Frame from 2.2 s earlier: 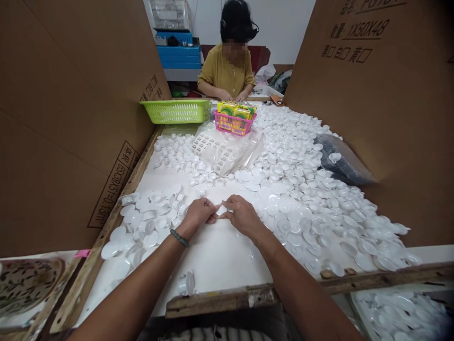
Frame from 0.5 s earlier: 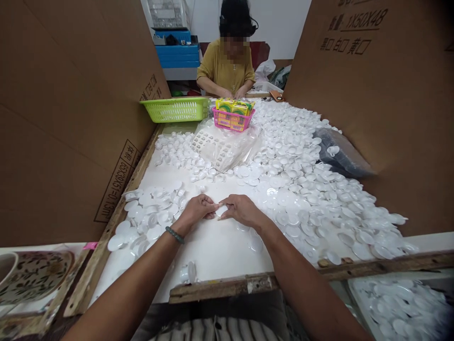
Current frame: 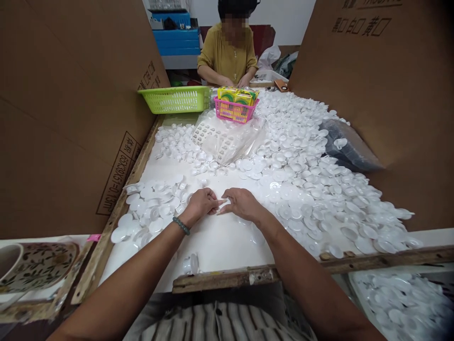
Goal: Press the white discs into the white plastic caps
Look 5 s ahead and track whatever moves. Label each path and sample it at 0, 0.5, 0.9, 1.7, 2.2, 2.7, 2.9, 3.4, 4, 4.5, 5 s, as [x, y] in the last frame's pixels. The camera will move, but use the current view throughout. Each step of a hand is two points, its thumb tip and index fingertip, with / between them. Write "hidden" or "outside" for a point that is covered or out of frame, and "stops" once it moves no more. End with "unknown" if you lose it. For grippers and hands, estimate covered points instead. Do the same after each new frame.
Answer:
white plastic cap: hidden hidden hidden hidden hidden hidden hidden hidden [216, 187] [211, 190] [225, 189]
right hand: [218, 211]/[222, 202] [231, 185]/[230, 188] [234, 183]/[232, 187] [225, 200]/[220, 200] [227, 196]/[227, 195] [228, 193]/[230, 195] [228, 192]/[227, 194] [223, 194]/[221, 197] [228, 188]/[225, 192] [229, 188]/[228, 194] [233, 191]/[219, 184]

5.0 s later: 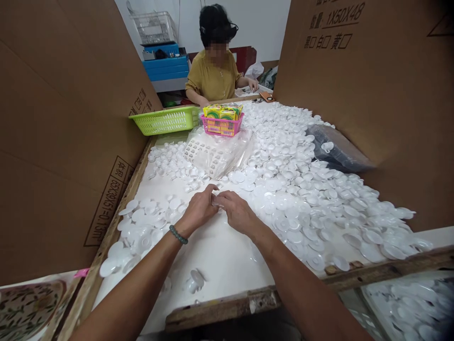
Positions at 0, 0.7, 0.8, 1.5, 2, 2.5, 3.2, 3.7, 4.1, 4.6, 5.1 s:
white plastic cap: [219, 206] [217, 206] [217, 206] [215, 210] [217, 213] [218, 215] [217, 214] [217, 214] [218, 217] [217, 219] [209, 225]
left hand: [217, 205]/[219, 192] [216, 211]/[218, 199] [215, 211]/[218, 198] [212, 219]/[218, 202] [217, 209]/[214, 210] [217, 211]/[210, 213] [217, 208]/[210, 214] [217, 210]/[211, 215] [219, 210]/[211, 216] [220, 212]/[212, 216] [212, 219]/[207, 222]
right hand: [227, 207]/[212, 201] [225, 205]/[221, 211] [225, 206]/[222, 212] [223, 209]/[219, 215] [219, 209]/[214, 208] [217, 218]/[216, 213] [214, 217]/[217, 214] [218, 219]/[217, 215] [215, 221]/[220, 217] [218, 218]/[223, 218] [222, 228]/[227, 222]

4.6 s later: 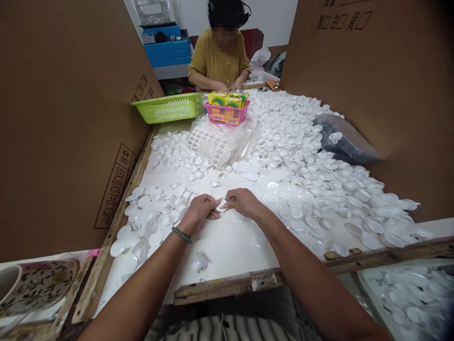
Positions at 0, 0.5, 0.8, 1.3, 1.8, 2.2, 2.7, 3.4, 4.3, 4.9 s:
white plastic cap: [221, 207] [213, 212] [205, 219] hidden hidden hidden hidden hidden hidden hidden
left hand: [225, 199]/[216, 204] [216, 206]/[211, 209] [206, 213]/[204, 212] [215, 197]/[213, 193] [223, 201]/[219, 200] [224, 210]/[219, 201] [228, 208]/[224, 200] [236, 208]/[230, 201] [222, 201]/[222, 198] [230, 204]/[227, 192]
right hand: [222, 205]/[227, 205] [226, 215]/[231, 210] [238, 222]/[234, 209] [232, 206]/[230, 205] [232, 194]/[233, 197] [230, 195]/[228, 196] [232, 192]/[230, 193] [235, 191]/[234, 191] [232, 198]/[220, 193] [235, 193]/[236, 198]

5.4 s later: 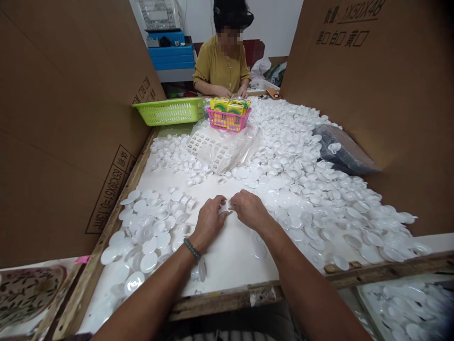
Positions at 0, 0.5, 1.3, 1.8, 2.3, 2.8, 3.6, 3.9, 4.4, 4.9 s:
white plastic cap: [226, 207] [225, 206] [226, 207] [224, 206] [224, 206] [222, 206] [219, 201] [230, 203] [220, 214] [210, 226]
white plastic cap: hidden hidden hidden hidden hidden hidden hidden hidden [236, 190] [227, 197]
small white disc: hidden hidden hidden hidden hidden hidden [228, 195] [237, 186] [242, 183] [237, 190]
left hand: [227, 212]/[227, 203] [228, 211]/[227, 204] [229, 212]/[227, 202] [227, 210]/[227, 202] [228, 210]/[226, 200] [227, 210]/[225, 202] [222, 207]/[220, 195] [230, 207]/[230, 202] [228, 197]/[230, 198] [225, 196]/[225, 195]
right hand: [235, 206]/[236, 212] [237, 207]/[234, 212] [236, 199]/[238, 207] [235, 202]/[238, 210] [233, 203]/[233, 209] [234, 202]/[236, 210] [232, 194]/[231, 200] [240, 187]/[238, 191] [244, 184]/[242, 189] [239, 189]/[237, 194]

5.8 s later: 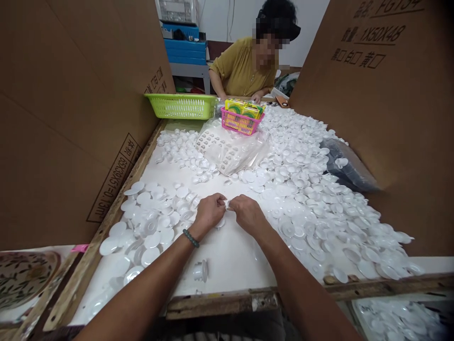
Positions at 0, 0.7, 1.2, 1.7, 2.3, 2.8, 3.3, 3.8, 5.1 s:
white plastic cap: [227, 205] [232, 209] [231, 209] [230, 211] [231, 212] [230, 213] [212, 215] hidden hidden
left hand: [222, 206]/[226, 201] [233, 209]/[231, 204] [230, 204]/[225, 205] [234, 207]/[223, 202] [235, 210]/[224, 208] [235, 210]/[225, 208] [218, 219]/[214, 214] [208, 224]/[209, 224] [225, 219]/[224, 206]
right hand: [235, 206]/[233, 214] [236, 199]/[232, 199] [232, 211]/[232, 210] [226, 218]/[227, 206] [225, 214]/[233, 211] [231, 217]/[227, 210] [250, 229]/[243, 224] [236, 183]/[231, 185] [233, 212]/[231, 221]

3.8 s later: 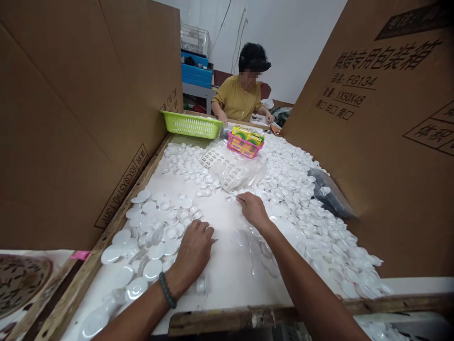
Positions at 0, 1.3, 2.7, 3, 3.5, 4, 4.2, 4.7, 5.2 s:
white plastic cap: hidden [226, 228] [230, 225] [230, 229] [229, 230] [227, 228] [229, 235] [217, 230] [205, 227]
left hand: [212, 238]/[213, 239] [226, 234]/[226, 222] [229, 220]/[226, 220] [232, 225]/[228, 223] [230, 225]/[225, 225] [231, 231]/[224, 226] [230, 230]/[223, 227] [216, 224]/[214, 222] [240, 238]/[243, 232]
right hand: [238, 201]/[233, 202] [235, 228]/[232, 236] [231, 227]/[227, 222] [230, 233]/[230, 231] [226, 234]/[230, 224] [227, 237]/[225, 230] [226, 242]/[224, 236] [243, 218]/[238, 217] [243, 217]/[237, 216]

